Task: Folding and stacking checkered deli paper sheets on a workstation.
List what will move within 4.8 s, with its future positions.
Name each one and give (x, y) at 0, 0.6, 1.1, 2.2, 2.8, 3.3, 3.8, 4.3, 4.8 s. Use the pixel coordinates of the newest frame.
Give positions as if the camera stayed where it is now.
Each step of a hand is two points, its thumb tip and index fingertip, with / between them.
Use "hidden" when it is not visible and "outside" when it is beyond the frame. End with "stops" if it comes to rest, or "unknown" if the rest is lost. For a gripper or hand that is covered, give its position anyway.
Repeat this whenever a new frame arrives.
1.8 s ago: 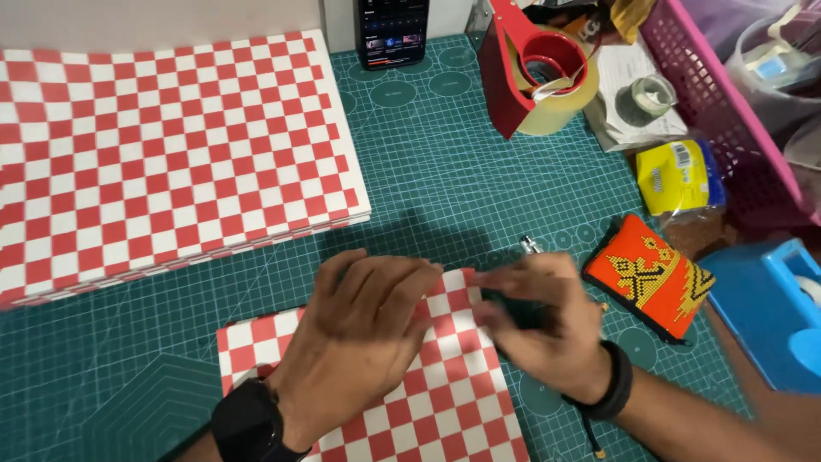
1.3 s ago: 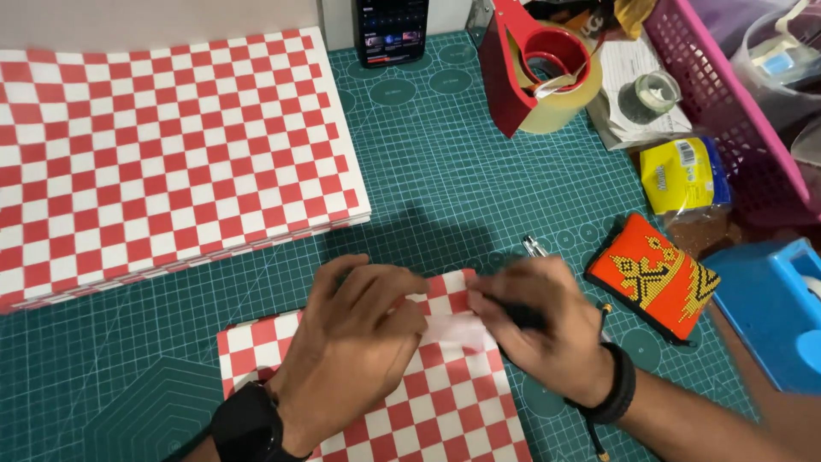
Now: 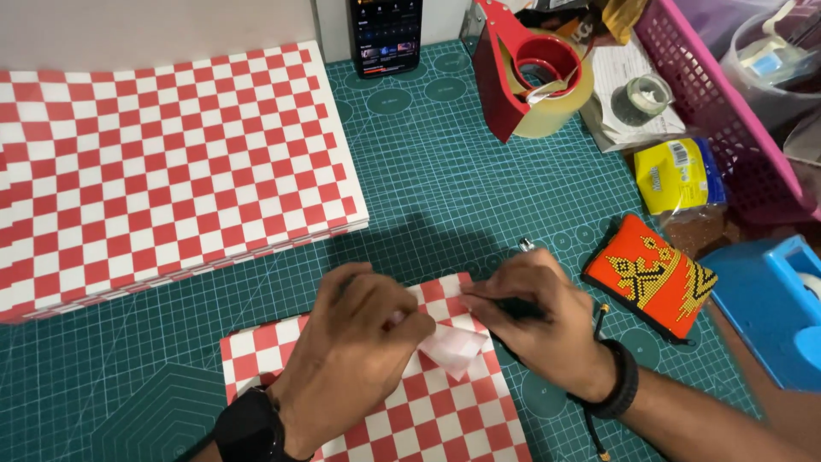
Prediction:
left hand: (391, 312)/(414, 331) (386, 311)/(417, 332) (392, 310)/(414, 332) (402, 313)/(412, 332) (407, 314)/(417, 334) (407, 312)/(414, 331) (404, 313)/(423, 323) (416, 316)/(424, 332) (412, 311)/(420, 334)
right hand: (466, 308)/(495, 291) (466, 302)/(494, 283) (465, 303)/(494, 288) (464, 319)/(488, 301) (472, 312)/(507, 296) (469, 323)/(517, 301) (469, 301)/(501, 282) (467, 327)/(542, 294) (479, 326)/(525, 320)

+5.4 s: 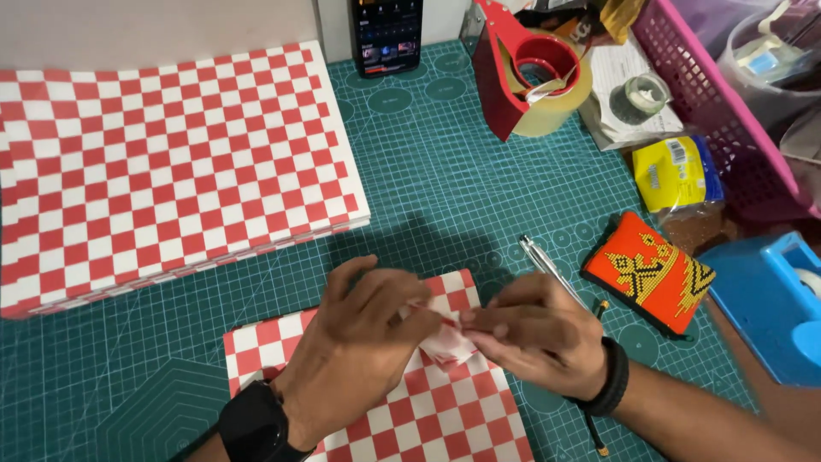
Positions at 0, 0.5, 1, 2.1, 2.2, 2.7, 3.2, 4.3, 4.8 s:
left hand: (415, 314)/(424, 327) (408, 311)/(425, 324) (397, 311)/(426, 325) (403, 312)/(424, 329) (401, 310)/(420, 328) (395, 313)/(420, 331) (414, 314)/(427, 321) stops
right hand: (469, 333)/(503, 319) (463, 306)/(485, 286) (465, 299)/(485, 281) (463, 325)/(494, 296) (465, 329)/(485, 303) (477, 319)/(498, 294) (471, 332)/(492, 315) (476, 315)/(509, 302) (465, 318)/(493, 300)

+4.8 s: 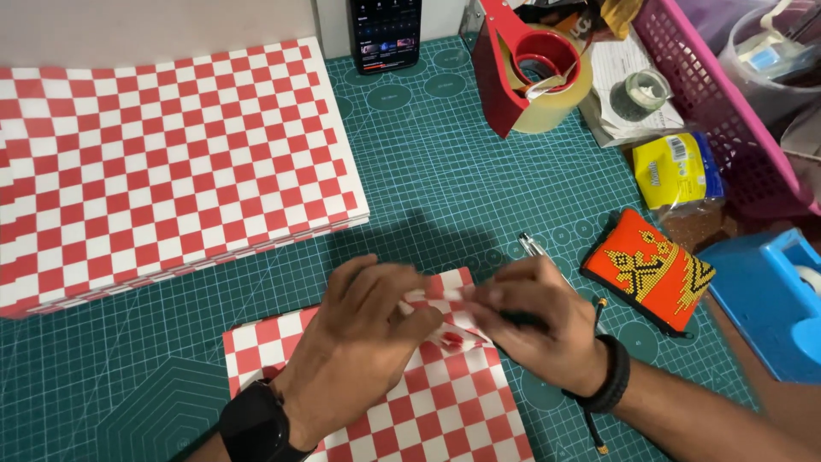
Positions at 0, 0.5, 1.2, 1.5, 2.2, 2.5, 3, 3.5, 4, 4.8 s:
left hand: (408, 314)/(426, 320) (406, 308)/(423, 324) (398, 310)/(419, 327) (445, 316)/(421, 332) (421, 305)/(426, 320) (412, 306)/(418, 325) (412, 304)/(420, 321) (408, 309)/(419, 325) (404, 311)/(421, 323) (412, 317)/(416, 325)
right hand: (465, 315)/(493, 298) (463, 296)/(486, 284) (468, 314)/(486, 308) (466, 296)/(486, 276) (464, 292)/(478, 281) (479, 320)/(478, 313) (467, 298)/(489, 278) (469, 309)/(476, 295) (477, 307)/(498, 300) (466, 301)/(478, 291)

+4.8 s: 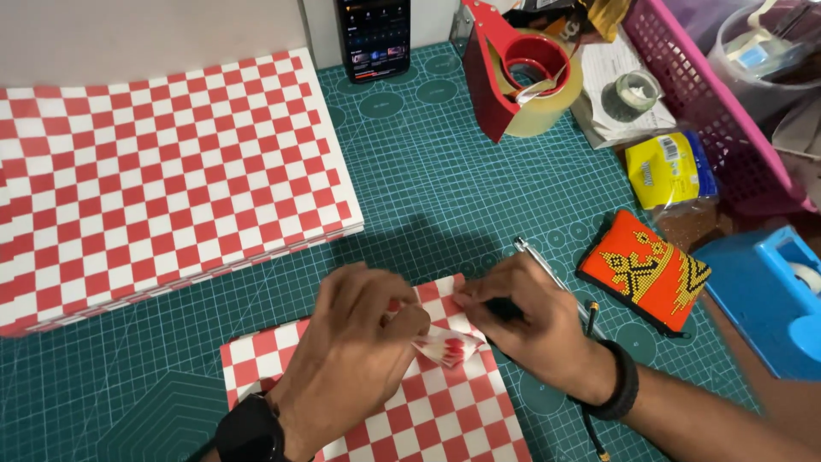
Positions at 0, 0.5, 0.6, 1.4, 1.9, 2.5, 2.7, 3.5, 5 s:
left hand: (407, 325)/(411, 332) (409, 320)/(412, 333) (414, 324)/(411, 329) (401, 325)/(412, 333) (419, 324)/(415, 328) (415, 326)/(419, 336) (417, 326)/(419, 335) (424, 325)/(425, 338) (417, 321)/(417, 325)
right hand: (460, 307)/(472, 297) (460, 304)/(475, 294) (460, 312)/(468, 301) (468, 326)/(492, 316) (457, 320)/(477, 305) (463, 298)/(476, 282) (471, 325)/(491, 302) (457, 302)/(475, 290) (470, 312)/(493, 295)

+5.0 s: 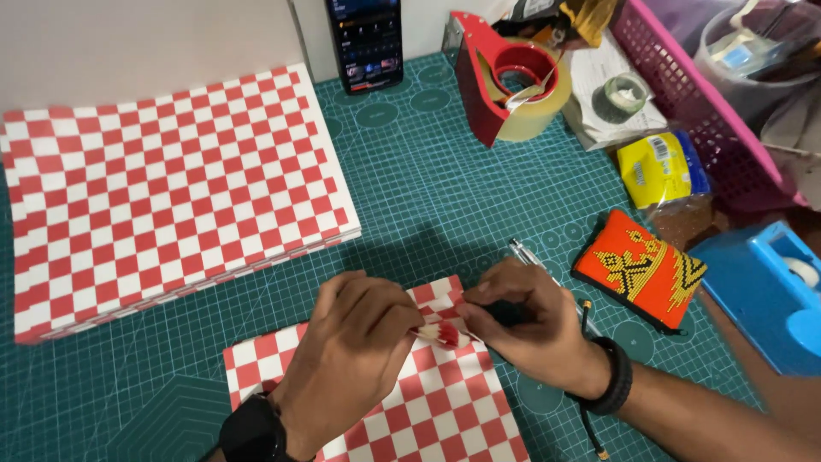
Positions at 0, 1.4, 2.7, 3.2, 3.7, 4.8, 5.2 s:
right hand: (465, 314)/(486, 296) (456, 302)/(469, 296) (454, 302)/(470, 291) (455, 300)/(472, 295) (463, 321)/(482, 309) (461, 305)/(472, 282) (455, 314)/(472, 301)

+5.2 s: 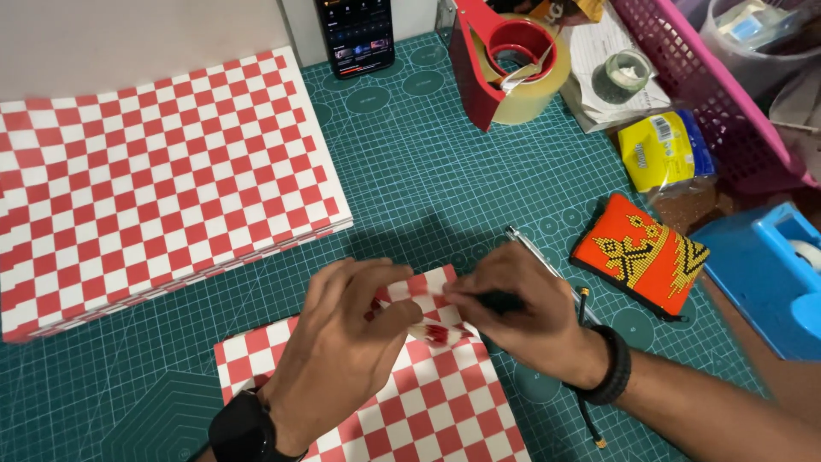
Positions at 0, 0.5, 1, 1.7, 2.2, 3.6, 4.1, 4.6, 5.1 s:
right hand: (450, 303)/(467, 290) (447, 297)/(466, 286) (450, 292)/(469, 286) (454, 308)/(475, 295) (453, 285)/(465, 277) (455, 308)/(479, 266) (458, 307)/(478, 280) (450, 293)/(464, 277) (460, 304)/(487, 298)

